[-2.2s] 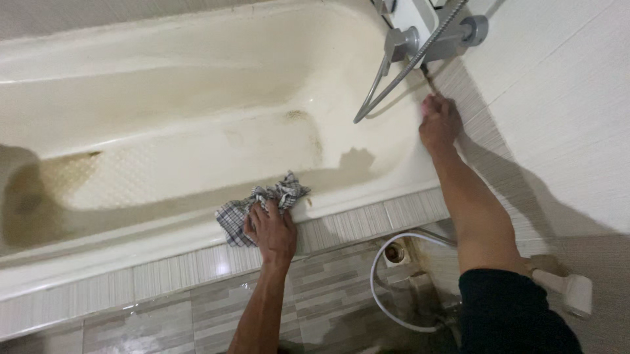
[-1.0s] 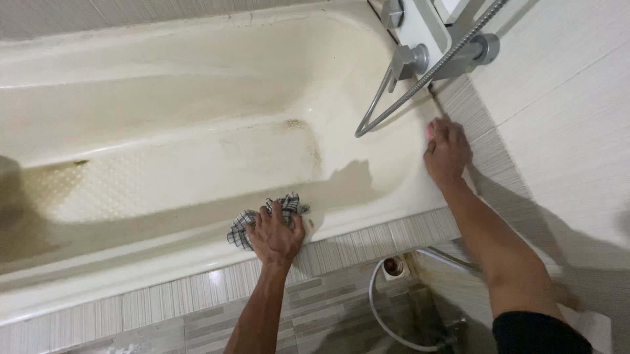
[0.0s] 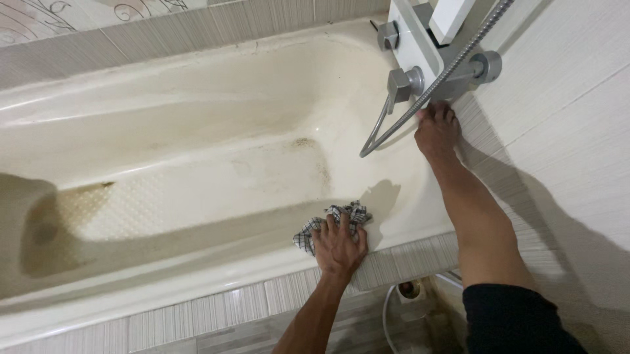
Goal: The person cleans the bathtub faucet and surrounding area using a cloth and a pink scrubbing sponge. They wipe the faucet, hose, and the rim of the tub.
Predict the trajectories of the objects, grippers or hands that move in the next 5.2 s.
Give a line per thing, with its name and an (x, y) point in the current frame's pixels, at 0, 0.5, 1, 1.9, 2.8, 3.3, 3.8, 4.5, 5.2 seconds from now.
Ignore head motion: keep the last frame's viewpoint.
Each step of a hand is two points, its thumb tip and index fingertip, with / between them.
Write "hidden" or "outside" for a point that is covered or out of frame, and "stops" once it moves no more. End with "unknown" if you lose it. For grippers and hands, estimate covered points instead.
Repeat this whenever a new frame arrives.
black and white checkered cloth: (333, 224) (338, 228) (190, 258) (195, 250) (189, 245) (190, 245) (188, 249) stops
pink scrubbing sponge: (425, 115) (454, 176) (439, 189) (461, 193) (421, 199) (433, 193) (459, 194) (464, 195) (467, 190)
left hand: (358, 227)/(342, 216) (359, 238)/(344, 220) (227, 250)/(213, 237) (243, 262)/(206, 238) (239, 251)/(201, 237) (230, 256)/(197, 235) (226, 258)/(194, 238) (219, 262)/(197, 256) (212, 266)/(195, 254)
right hand: (421, 118)/(428, 103) (449, 196)/(451, 170) (430, 209)/(440, 180) (452, 206)/(463, 183) (419, 219)/(422, 194) (430, 209)/(434, 186) (449, 206)/(461, 186) (453, 207)/(468, 186) (459, 199)/(468, 179)

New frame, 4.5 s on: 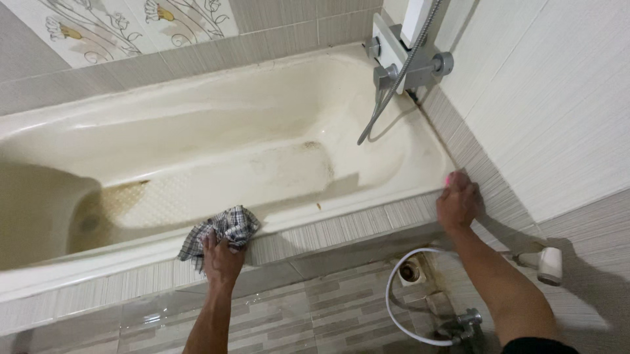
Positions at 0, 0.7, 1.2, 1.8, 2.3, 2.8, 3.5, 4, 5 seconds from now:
pink scrubbing sponge: (452, 181) (452, 174) (423, 186) (449, 182) (456, 188) (462, 185) (400, 207) (310, 224) (402, 204)
left hand: (246, 246)/(227, 243) (240, 252)/(226, 243) (240, 251)/(225, 242) (237, 252)/(222, 235) (234, 250)/(221, 232) stops
right hand: (444, 192)/(455, 173) (447, 183)/(452, 164) (419, 200)/(426, 176) (439, 194)/(450, 174) (445, 197)/(454, 184) (454, 195)/(463, 181) (392, 220)/(397, 204) (310, 240)/(307, 225) (396, 215)/(402, 202)

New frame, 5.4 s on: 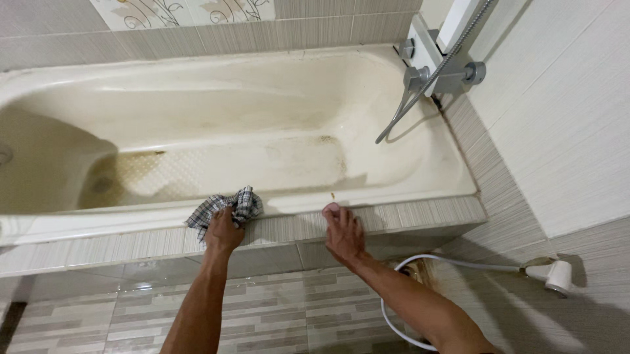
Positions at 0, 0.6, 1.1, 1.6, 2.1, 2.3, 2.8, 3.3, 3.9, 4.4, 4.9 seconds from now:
pink scrubbing sponge: (332, 210) (264, 221) (364, 209) (333, 210) (261, 219) (260, 218) (350, 207) (264, 218) (297, 210) (391, 197) (293, 203)
left hand: (240, 227)/(231, 210) (241, 225)/(230, 213) (236, 227)/(229, 211) (239, 225)/(232, 208) (239, 217)/(226, 212) (235, 222)/(226, 213) (229, 221)/(227, 210) (225, 219)/(224, 209) (224, 220)/(223, 208) (227, 224)/(224, 210) (240, 226)/(225, 208)
right hand: (330, 230)/(327, 211) (271, 239)/(259, 226) (367, 223)/(361, 210) (334, 229)/(328, 210) (266, 236)/(257, 223) (267, 234)/(257, 222) (352, 221)/(346, 208) (269, 231)/(258, 222) (302, 221)/(291, 211) (383, 207)/(387, 193) (290, 219)/(287, 203)

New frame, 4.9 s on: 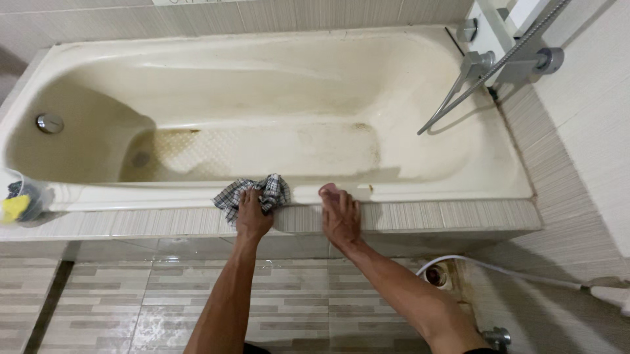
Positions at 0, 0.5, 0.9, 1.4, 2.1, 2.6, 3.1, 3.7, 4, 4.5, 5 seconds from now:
black and white checkered cloth: (252, 195) (251, 198) (248, 194) (248, 194) (245, 194) (244, 190) (238, 200) (241, 203) (235, 206) stops
pink scrubbing sponge: (329, 193) (310, 195) (419, 187) (409, 189) (286, 187) (267, 185) (334, 192) (277, 191) (258, 191) (355, 174) (407, 172)
left hand: (272, 211)/(259, 191) (267, 213)/(259, 194) (266, 207)/(257, 190) (267, 206)/(254, 190) (262, 205)/(248, 185) (262, 201)/(245, 181) (262, 214)/(244, 198) (266, 219)/(243, 196) (260, 219)/(244, 202) (254, 222)/(243, 202) (256, 228)/(241, 201)
right hand: (324, 208)/(322, 192) (307, 210)/(303, 196) (413, 203)/(415, 184) (402, 200)/(405, 186) (286, 200)/(282, 187) (270, 205)/(262, 189) (341, 206)/(331, 196) (277, 205)/(274, 192) (258, 208)/(252, 193) (357, 185)/(349, 173) (407, 177)/(403, 172)

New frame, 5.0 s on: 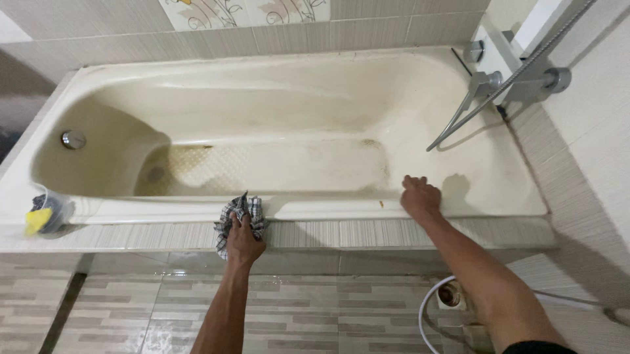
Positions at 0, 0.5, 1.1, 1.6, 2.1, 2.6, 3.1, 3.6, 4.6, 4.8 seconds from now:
black and white checkered cloth: (240, 220) (240, 221) (239, 220) (239, 222) (240, 224) (238, 226) (239, 227) (240, 229) (221, 223) (202, 223)
pink scrubbing sponge: (411, 185) (268, 199) (438, 184) (410, 188) (273, 193) (263, 200) (368, 197) (470, 181) (230, 200) (225, 206)
left hand: (259, 241)/(245, 214) (261, 240)/(246, 215) (262, 236)/(245, 209) (261, 230)/(247, 212) (264, 235)/(247, 213) (260, 240)/(232, 217) (255, 238)/(242, 226) (255, 239)/(243, 226) (224, 229)/(223, 222) (206, 226)/(206, 226)
right hand: (410, 190)/(407, 185) (267, 208)/(261, 200) (434, 189)/(436, 178) (405, 198)/(406, 184) (276, 211)/(268, 193) (270, 222)/(255, 202) (370, 207)/(365, 192) (460, 193)/(469, 177) (235, 222)/(222, 203) (234, 226)/(218, 211)

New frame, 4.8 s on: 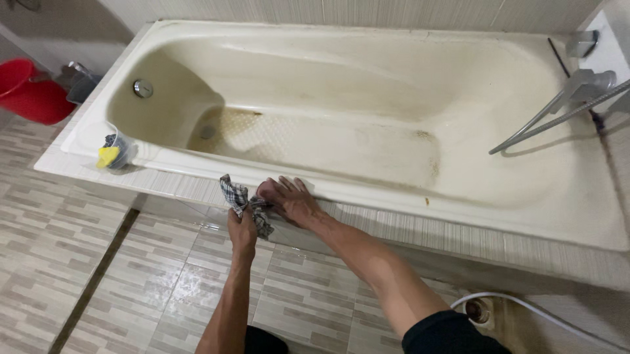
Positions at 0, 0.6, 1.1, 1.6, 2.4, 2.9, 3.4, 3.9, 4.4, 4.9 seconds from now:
black and white checkered cloth: (244, 204) (257, 195) (308, 204) (328, 211) (326, 213) (324, 212) (326, 217) (324, 215) (319, 216) (324, 213)
pink scrubbing sponge: (268, 190) (337, 201) (523, 205) (555, 191) (577, 194) (580, 201) (568, 210) (431, 196) (566, 205) (619, 238)
left hand: (248, 207)/(247, 207) (263, 200)/(241, 195) (315, 214)/(311, 199) (343, 226)/(343, 202) (346, 220)/(341, 200) (343, 220)/(340, 200) (345, 224)/(342, 202) (341, 224)/(340, 205) (338, 221)/(336, 205) (339, 219)/(336, 202)
right hand: (273, 211)/(261, 194) (342, 218)/(330, 201) (514, 217)/(527, 193) (551, 206)/(562, 180) (564, 204)/(581, 181) (567, 218)/(582, 195) (549, 226)/(567, 205) (428, 215)/(429, 194) (552, 226)/(561, 202) (592, 247)/(617, 233)

